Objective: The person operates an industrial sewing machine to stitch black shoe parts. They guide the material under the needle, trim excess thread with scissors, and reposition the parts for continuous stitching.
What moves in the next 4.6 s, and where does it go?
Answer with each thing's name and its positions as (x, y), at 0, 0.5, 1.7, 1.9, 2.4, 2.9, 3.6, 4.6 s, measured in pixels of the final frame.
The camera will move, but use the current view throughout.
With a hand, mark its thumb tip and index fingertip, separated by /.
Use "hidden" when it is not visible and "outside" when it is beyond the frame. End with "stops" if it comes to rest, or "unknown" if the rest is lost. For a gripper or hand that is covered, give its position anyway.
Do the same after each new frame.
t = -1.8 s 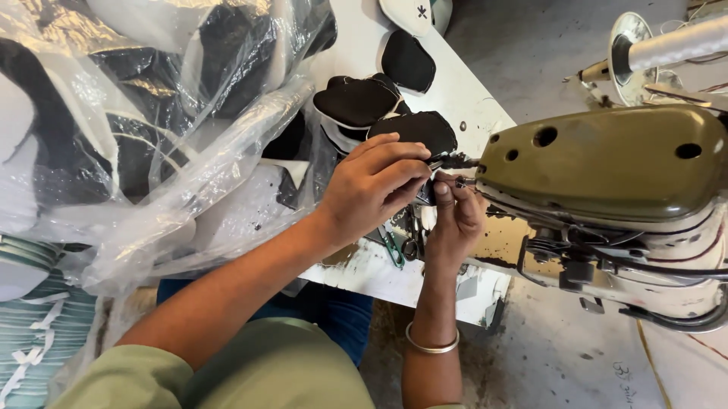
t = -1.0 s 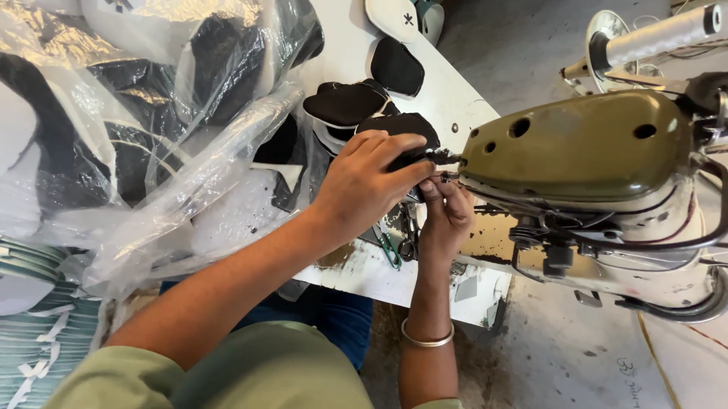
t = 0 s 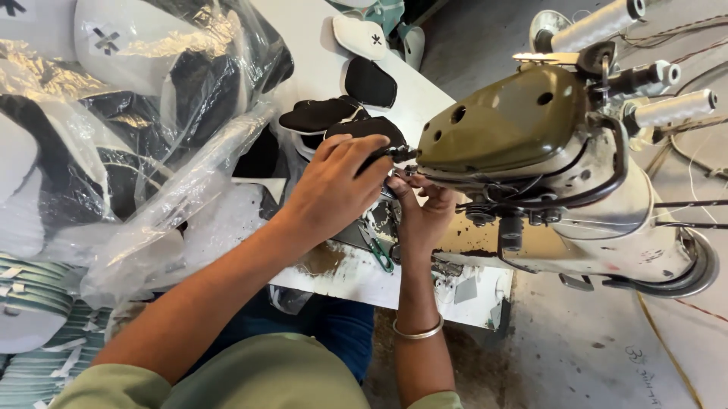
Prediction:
black and white shoe tongue piece: (370, 135) (375, 130) (383, 131) (387, 138) (377, 170) (370, 169) (367, 154) (372, 139)
left hand: (380, 182)/(386, 161) (387, 178)/(397, 167) (362, 196)/(360, 187) (367, 156)/(361, 130) (378, 211)/(386, 185) (373, 214)/(373, 181) (377, 199)/(376, 165) (267, 169)/(238, 150)
right hand: (394, 182)/(419, 178) (397, 178)/(418, 180) (380, 205)/(383, 209) (404, 227)/(410, 225) (418, 181)/(421, 180) (417, 172)/(412, 170) (543, 257)/(556, 269) (429, 268)/(435, 262)

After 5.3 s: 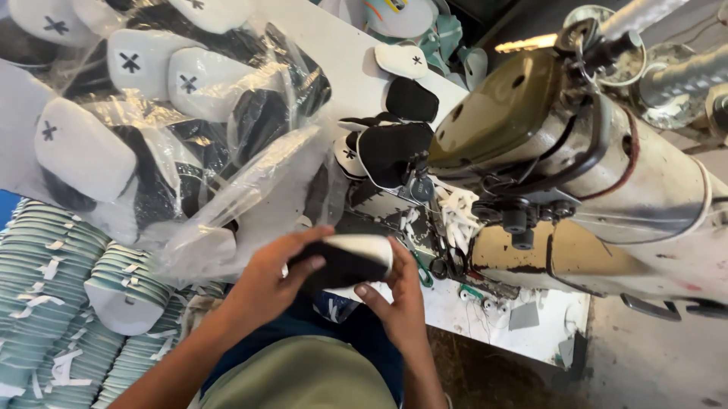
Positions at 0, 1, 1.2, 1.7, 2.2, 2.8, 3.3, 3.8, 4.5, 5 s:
black and white shoe tongue piece: (345, 260) (345, 263) (347, 270) (353, 273) (376, 205) (377, 190) (389, 161) (363, 165) (366, 193) (367, 181)
left hand: (315, 257)/(319, 225) (341, 280)/(349, 256) (353, 297)/(363, 272) (357, 313)/(375, 268) (392, 241)/(390, 186) (381, 225)/(397, 178) (388, 192)/(413, 147) (387, 206)/(380, 165) (368, 233)/(366, 210) (380, 225)/(379, 198)
right hand: (358, 286)/(379, 246) (368, 297)/(382, 299) (366, 307)/(387, 277) (387, 277)/(384, 264) (410, 202)/(423, 209) (398, 226)/(412, 231) (404, 203)/(422, 218) (403, 205)/(425, 217) (410, 201)/(426, 219) (402, 206)/(420, 221)

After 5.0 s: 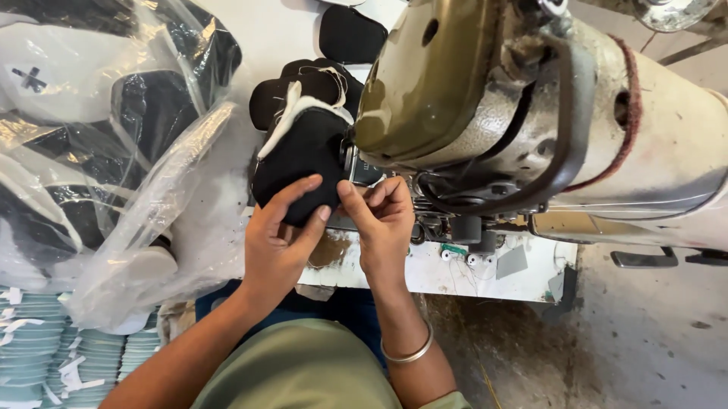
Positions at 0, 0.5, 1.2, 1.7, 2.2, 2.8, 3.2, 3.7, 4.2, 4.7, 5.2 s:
black and white shoe tongue piece: (301, 162) (309, 136) (316, 123) stops
black and white shoe tongue piece: hidden hidden hidden hidden (187, 147) (187, 200) (291, 256) (298, 264) (288, 256) stops
clear plastic bag of shoe parts: (97, 153) (97, 153) (97, 153) (50, 132) (64, 130) (70, 140) stops
left hand: (326, 215)/(318, 183) (336, 186)/(325, 150) (174, 258)/(172, 215) (137, 215)/(148, 202) (200, 182)/(201, 148) (207, 229)/(204, 201) (262, 305)/(254, 277) (289, 283)/(304, 250) (292, 273)/(304, 245) (287, 272)/(298, 238) (301, 286)/(298, 244)
right hand: (350, 187)/(375, 201) (490, 222)/(523, 233) (541, 242)/(557, 249) (375, 266)/(384, 256) (378, 282)/(384, 269) (329, 301)/(335, 286) (325, 268)/(314, 253) (332, 273)/(320, 253) (330, 286)/(338, 269) (312, 300)/(326, 294) (317, 299)/(322, 302)

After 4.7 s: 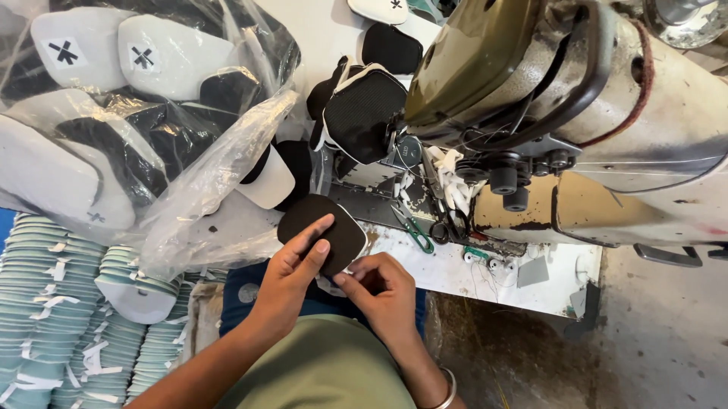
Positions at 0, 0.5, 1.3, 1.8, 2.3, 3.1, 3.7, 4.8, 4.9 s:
black and white shoe tongue piece: (322, 234) (318, 234) (295, 226) (318, 246) (346, 246) (362, 175) (357, 151) (340, 140) (340, 143)
left hand: (322, 246)/(332, 221) (333, 261)/(332, 225) (299, 246)/(305, 217) (327, 275)/(333, 243) (352, 283)/(365, 244) (387, 207)/(377, 149) (362, 183)/(376, 130) (334, 149)/(325, 122) (333, 154)/(324, 126)
right hand: (341, 277)/(354, 273) (345, 277)/(350, 281) (414, 226)/(424, 217) (386, 250)/(388, 243) (382, 253)/(376, 235) (399, 175)/(413, 179) (381, 190)/(397, 194) (386, 166)/(410, 186) (388, 163)/(410, 185)

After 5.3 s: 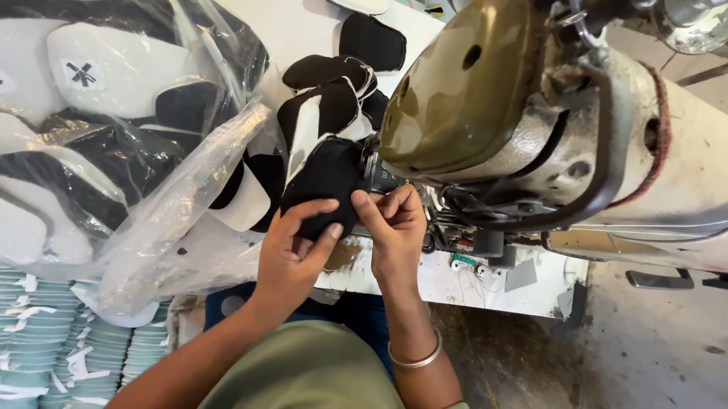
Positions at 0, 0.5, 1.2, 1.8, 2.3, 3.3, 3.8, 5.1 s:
black and white shoe tongue piece: (324, 185) (329, 162) (358, 137) (350, 127) stops
black and white shoe tongue piece: (225, 187) (225, 187) (225, 187) (180, 224) (302, 286) (306, 272) (322, 251) (327, 165)
left hand: (335, 232)/(330, 209) (341, 205)/(336, 180) (353, 160)/(360, 138) (196, 219)/(184, 193) (246, 285)/(253, 274) (311, 310)/(318, 272) (340, 308)/(338, 250) (315, 204)/(343, 146)
right hand: (367, 196)/(390, 213) (364, 199)/(387, 215) (560, 259)/(575, 272) (573, 263)/(583, 279) (320, 286)/(325, 255) (332, 301)/(347, 276) (358, 236)/(356, 230) (354, 208)/(383, 216)

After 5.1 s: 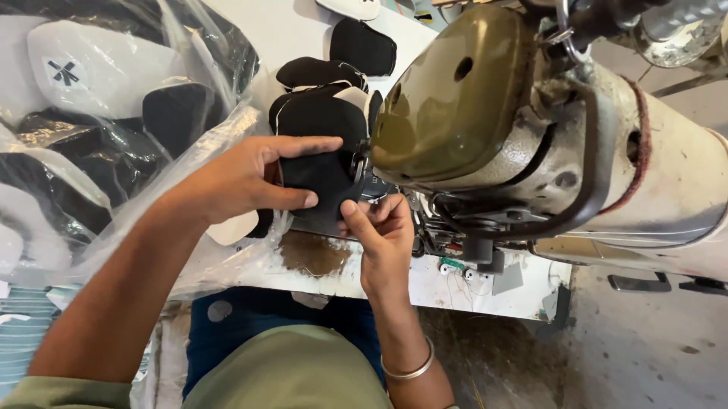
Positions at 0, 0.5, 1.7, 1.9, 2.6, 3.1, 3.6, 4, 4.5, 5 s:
black and white shoe tongue piece: (322, 165) (307, 145) (307, 195) (309, 188) (318, 155) (338, 128) (321, 134) stops
black and white shoe tongue piece: (231, 224) (231, 224) (231, 224) (231, 224) (231, 224) (231, 224) (206, 214) (222, 262) (276, 263) (288, 263)
left hand: (312, 204)/(339, 146) (322, 197)/(326, 134) (326, 248)/(324, 231) (332, 241)/(329, 218) (343, 207)/(340, 174) (341, 166)/(354, 145) (211, 212)/(183, 194) (208, 284)/(220, 262) (251, 286)/(261, 256) (298, 297)/(309, 273)
right hand: (350, 208)/(379, 216) (368, 192)/(386, 215) (362, 196)/(387, 213) (366, 193)/(388, 215) (385, 214)/(402, 207) (571, 254)/(594, 272) (481, 261)/(501, 261) (303, 288)/(306, 248) (308, 290)/(331, 251) (328, 298)/(345, 277)

